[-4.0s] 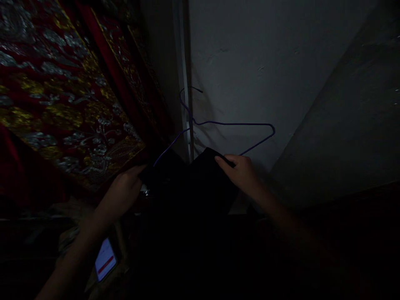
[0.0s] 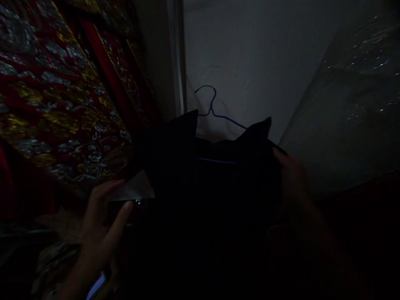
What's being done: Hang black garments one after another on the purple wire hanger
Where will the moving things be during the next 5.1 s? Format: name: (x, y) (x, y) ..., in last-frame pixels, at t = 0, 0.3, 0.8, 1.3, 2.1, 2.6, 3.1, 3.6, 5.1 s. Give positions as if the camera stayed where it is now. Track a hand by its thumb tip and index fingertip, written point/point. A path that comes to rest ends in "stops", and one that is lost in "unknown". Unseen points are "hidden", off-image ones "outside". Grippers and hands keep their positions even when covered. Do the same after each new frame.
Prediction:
black short-sleeved garment: (206, 212) (194, 215) (204, 222) (199, 222) (200, 220) (196, 217) (200, 213) (183, 214) hidden
purple wire hanger: (211, 133) (186, 144) (193, 143) (193, 143) (193, 143) (193, 143) (193, 143) (182, 141) (179, 148)
right hand: (268, 149)/(265, 151) (245, 153)/(244, 151) (244, 190)/(254, 186) (188, 223)/(186, 228) (199, 217)/(198, 221) (198, 151)/(197, 158) (205, 156)/(208, 165) (201, 194)/(206, 202) (189, 223)/(190, 206)

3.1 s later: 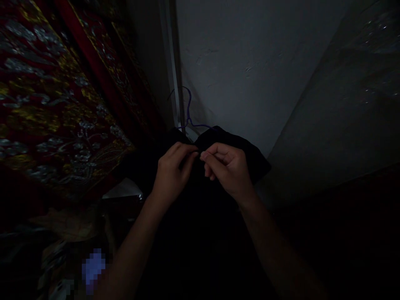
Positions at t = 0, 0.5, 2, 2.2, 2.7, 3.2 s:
black short-sleeved garment: (197, 212) (181, 212) hidden (182, 264) (192, 264) (192, 235)
purple wire hanger: (190, 132) (177, 136) (172, 143) stops
left hand: (194, 156)/(198, 151) (97, 154)/(102, 162) unknown
right hand: (202, 151)/(205, 160) (200, 190)/(204, 198) (187, 221)/(188, 203) (178, 230)/(172, 216) (217, 203)/(222, 207) (221, 133)/(213, 146)

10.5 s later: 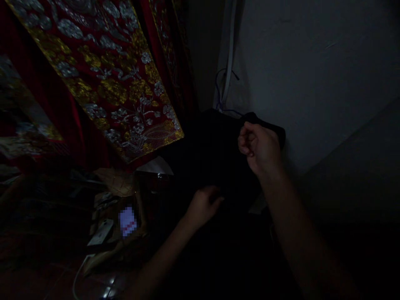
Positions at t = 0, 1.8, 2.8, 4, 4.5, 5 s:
black short-sleeved garment: (209, 200) (209, 215) (199, 231) (215, 203) (218, 204) (211, 200)
left hand: (222, 197)/(223, 192) (183, 172)/(188, 174) (204, 194)/(198, 205) (177, 127)/(184, 126) (179, 118)/(179, 125) (180, 121)/(181, 121)
right hand: (242, 121)/(243, 133) (224, 196)/(228, 212) (227, 146)/(221, 151) (272, 132)/(269, 136) unknown

